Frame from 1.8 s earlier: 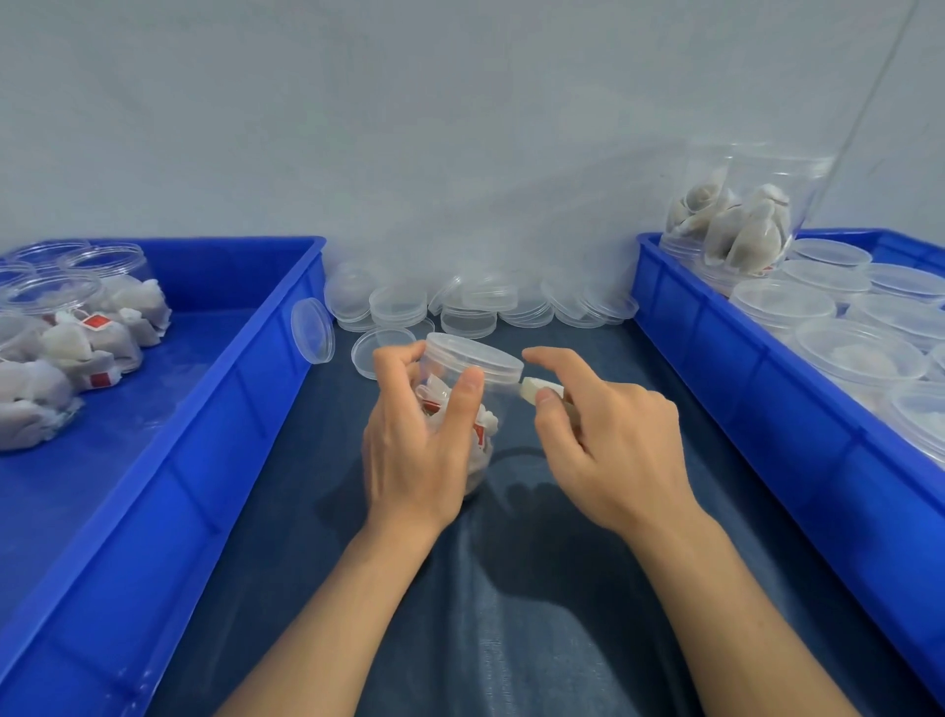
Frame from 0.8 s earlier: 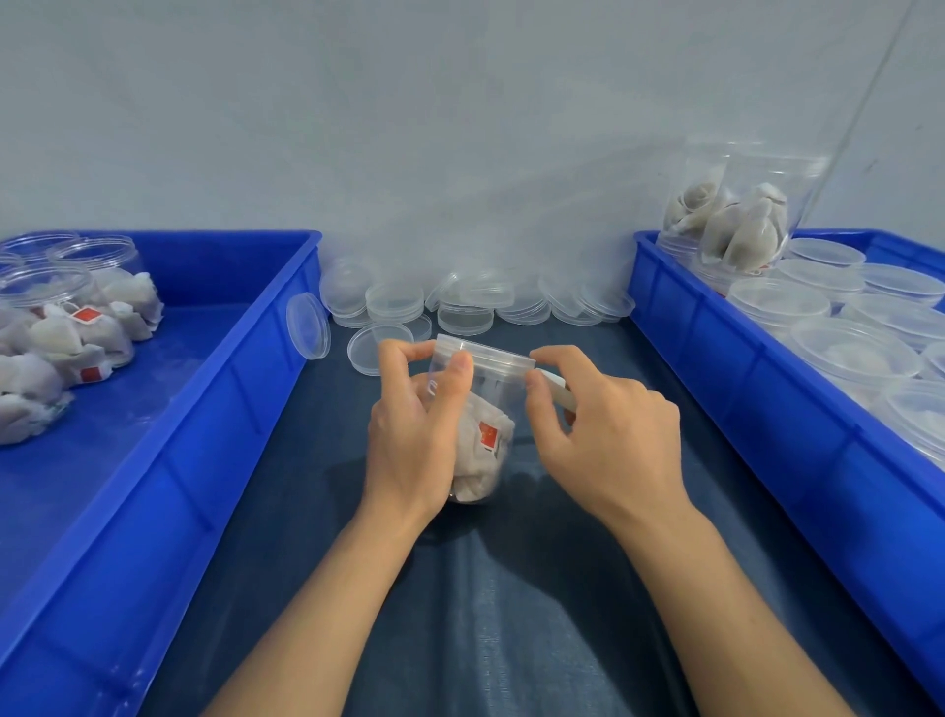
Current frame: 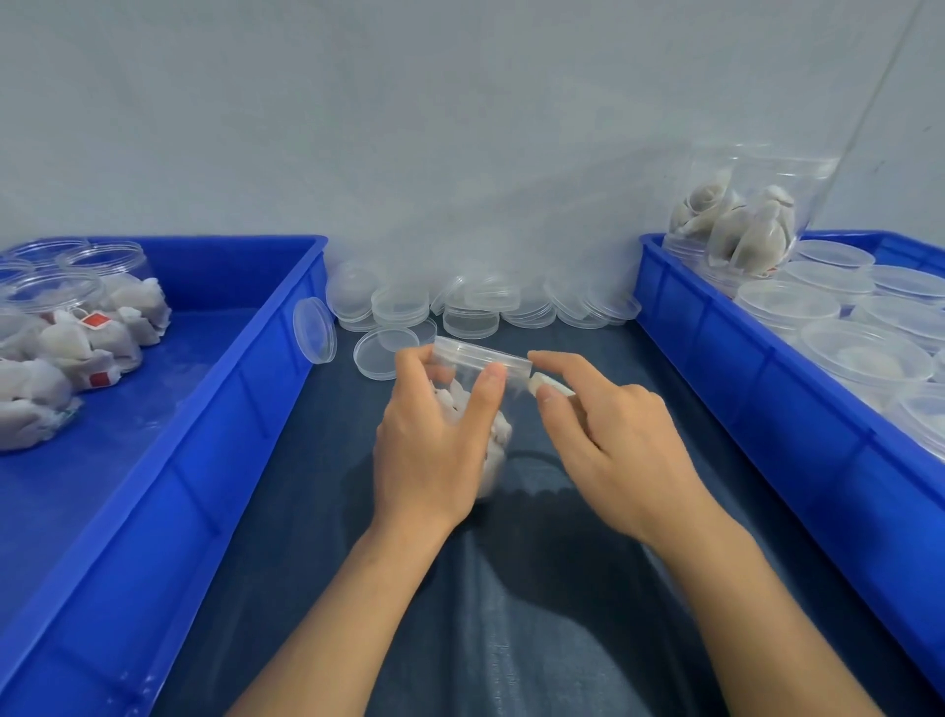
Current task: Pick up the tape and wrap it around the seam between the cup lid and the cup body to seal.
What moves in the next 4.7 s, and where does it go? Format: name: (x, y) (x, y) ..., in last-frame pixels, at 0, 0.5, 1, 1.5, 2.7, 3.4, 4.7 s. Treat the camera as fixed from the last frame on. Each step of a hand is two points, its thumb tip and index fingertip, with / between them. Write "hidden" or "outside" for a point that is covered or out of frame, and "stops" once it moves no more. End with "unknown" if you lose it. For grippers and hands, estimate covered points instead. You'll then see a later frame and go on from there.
lidded clear plastic cup of tea bags: (470, 420) (477, 424) (482, 431) (476, 428) (480, 437) (476, 437) (466, 429)
roll of clear tape: (561, 393) (573, 393) (584, 403) (571, 405) (579, 410) (573, 412) (569, 409)
left hand: (494, 369)/(450, 362) (497, 372)/(460, 363) (495, 372)/(479, 374) (524, 384)/(477, 365) (495, 378)/(476, 377) (479, 368)/(466, 355) (479, 366)/(453, 334)

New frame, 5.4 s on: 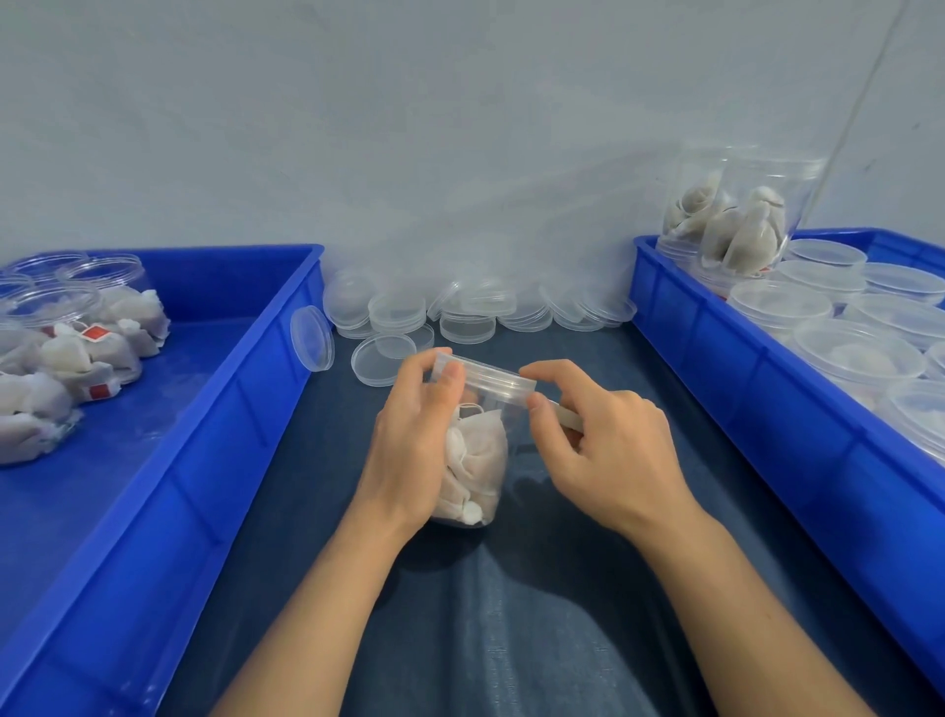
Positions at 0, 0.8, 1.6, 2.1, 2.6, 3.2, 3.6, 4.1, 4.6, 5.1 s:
left hand: (463, 364)/(464, 355) (467, 372)/(458, 377) (459, 367)/(461, 392) (474, 374)/(474, 389) (507, 393)/(449, 351) (484, 381)/(449, 359) (480, 377)/(453, 363) (483, 385)/(441, 347) (506, 392)/(450, 348) (466, 367)/(446, 346)
right hand: (541, 395)/(524, 376) (541, 408)/(510, 374) (534, 400)/(523, 370) (536, 409)/(512, 378) (522, 403)/(508, 379) (536, 398)/(515, 371) (543, 400)/(517, 378) (533, 394)/(515, 375) (531, 396)/(519, 375) (540, 393)/(525, 359)

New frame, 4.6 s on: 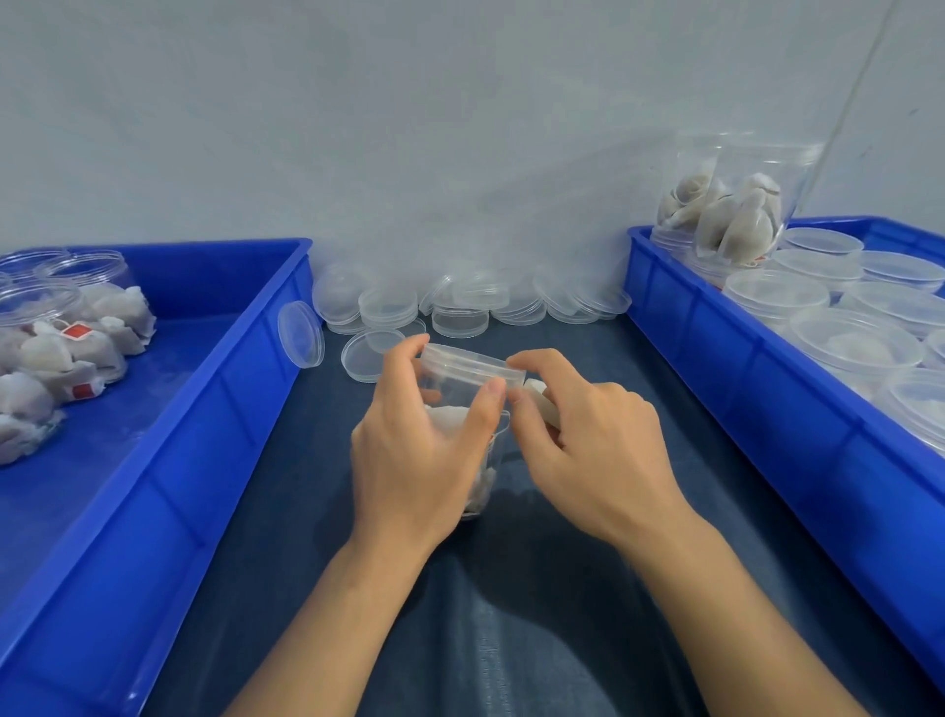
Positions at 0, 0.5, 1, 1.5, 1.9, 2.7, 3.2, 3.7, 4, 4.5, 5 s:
lidded clear plastic cup of tea bags: (464, 432) (453, 430) (459, 440) (462, 440) (453, 434) (450, 433) (457, 447) (455, 457) (453, 457) (454, 456) (448, 449)
left hand: (495, 386)/(438, 342) (454, 362)/(435, 340) (441, 368)/(443, 362) (501, 400)/(452, 368) (497, 394)/(433, 351) (469, 381)/(429, 368) (459, 384)/(459, 385) (451, 386)/(468, 390) (438, 376)/(443, 350) (464, 377)/(453, 344) (470, 378)/(440, 340)
right hand: (521, 390)/(510, 369) (531, 387)/(516, 352) (532, 386)/(518, 362) (517, 395)/(525, 377) (539, 390)/(541, 380) (536, 380)/(537, 386) (530, 387)/(527, 377) (522, 397)/(518, 383) (508, 395)/(514, 394) (515, 396)/(511, 395) (520, 403)/(520, 387)

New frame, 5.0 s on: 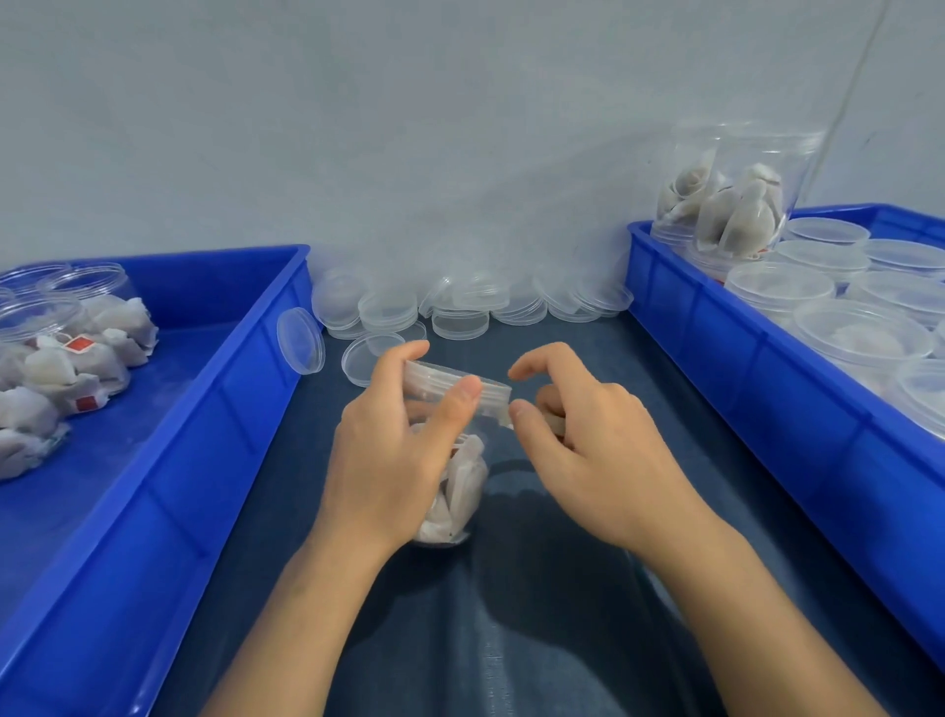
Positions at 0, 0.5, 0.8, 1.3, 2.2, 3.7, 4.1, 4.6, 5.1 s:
lidded clear plastic cup of tea bags: (446, 454) (448, 449) (447, 447) (448, 449) (448, 472) (481, 462) (484, 464) (483, 469) (487, 472)
roll of clear tape: (549, 423) (555, 424) (540, 401) (552, 412) (563, 420) (550, 458) stops
left hand: (465, 382)/(436, 343) (491, 393)/(435, 341) (503, 396)/(433, 339) (522, 408)/(438, 343) (487, 409)/(446, 371) (453, 377)/(469, 369) (448, 382)/(469, 372) (446, 384)/(472, 377) (444, 372)/(469, 376)
right hand: (518, 405)/(518, 389) (514, 405)/(571, 450) (524, 401)/(557, 435) (525, 401)/(561, 438) (536, 413)/(583, 443) (473, 406)/(495, 334) (517, 394)/(494, 344) (509, 390)/(496, 346) (507, 391)/(497, 344)

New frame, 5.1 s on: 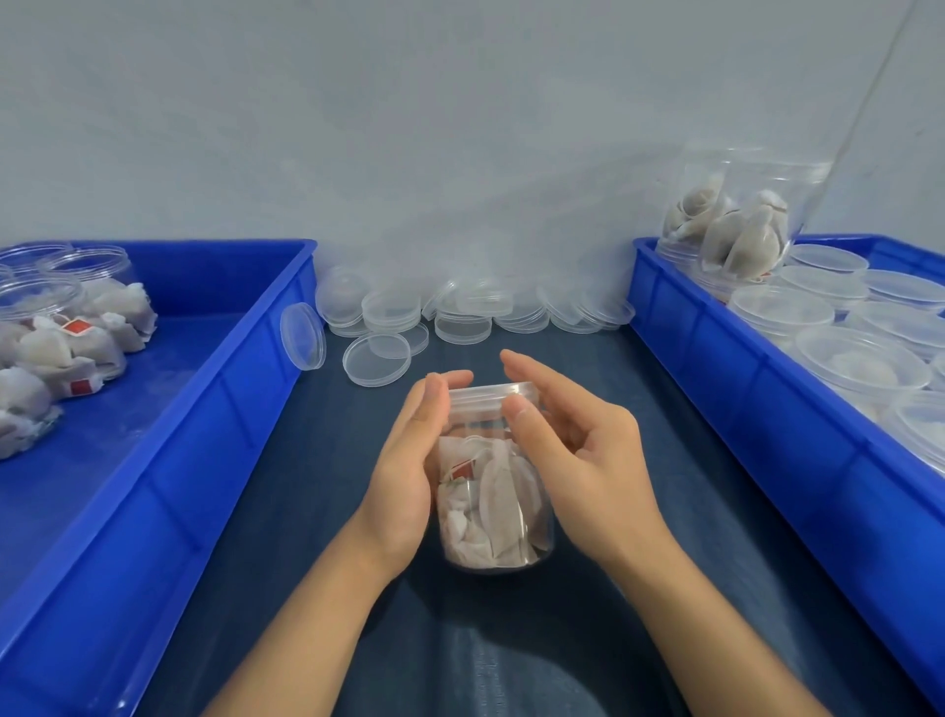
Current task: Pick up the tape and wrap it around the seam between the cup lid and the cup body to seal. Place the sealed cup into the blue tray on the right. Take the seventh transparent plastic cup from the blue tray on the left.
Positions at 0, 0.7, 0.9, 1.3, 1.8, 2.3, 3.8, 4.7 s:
lidded clear plastic cup of tea bags: (493, 479) (493, 476) (493, 477) (521, 437) (718, 239) (825, 241) (807, 253) (807, 253)
left hand: (453, 377)/(474, 382) (456, 389)/(470, 371) (457, 386)/(462, 356) (500, 391)/(468, 336) (654, 333)/(665, 248) (799, 279)/(807, 209) (420, 467)/(423, 479) outside
right hand: (515, 399)/(506, 352) (517, 400)/(504, 367) (519, 396)/(499, 376) (517, 395)/(536, 351) (696, 197)/(759, 138) (825, 207)/(886, 160) (426, 473)/(438, 474) outside

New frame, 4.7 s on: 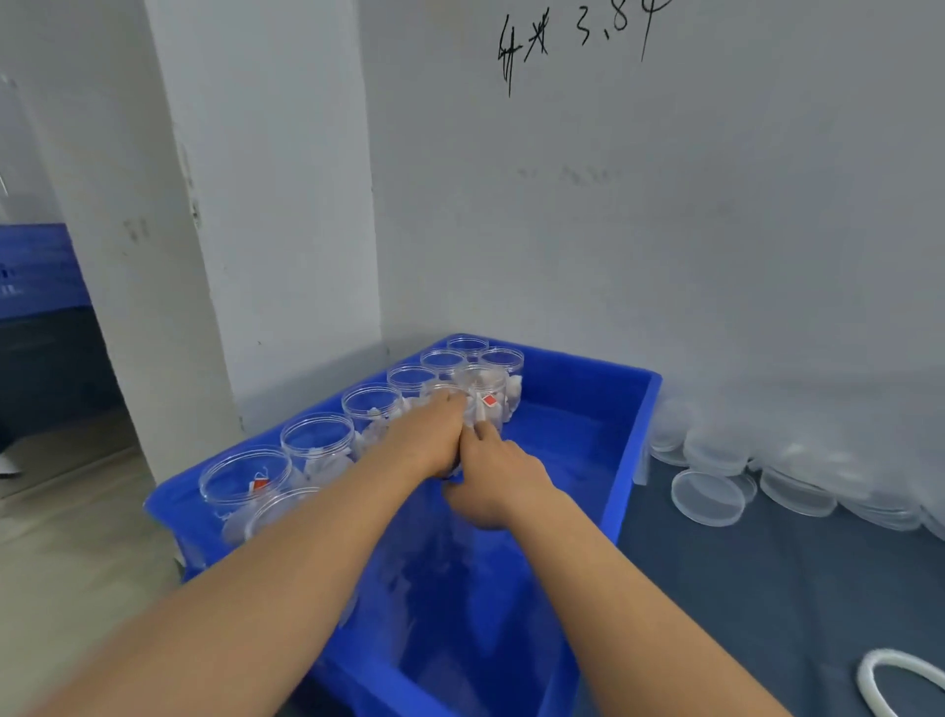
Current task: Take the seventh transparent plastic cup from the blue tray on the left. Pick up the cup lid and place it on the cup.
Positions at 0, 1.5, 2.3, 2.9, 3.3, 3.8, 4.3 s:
clear plastic cup of tea bags: (443, 421) (800, 544) (760, 530) (816, 552) (878, 585) (915, 626) (925, 632)
round clear plastic lid: (707, 497) (707, 497) (794, 504) (884, 511) outside outside outside
left hand: (453, 428)/(457, 400) (776, 577)/(777, 496) (797, 545)/(724, 470) (870, 596)/(797, 490) (908, 640)/(878, 520) outside/(918, 543) outside/(898, 530)
right hand: (449, 481)/(459, 439) (782, 575)/(815, 506) (771, 535)/(748, 497) (943, 537)/(930, 540) outside outside outside

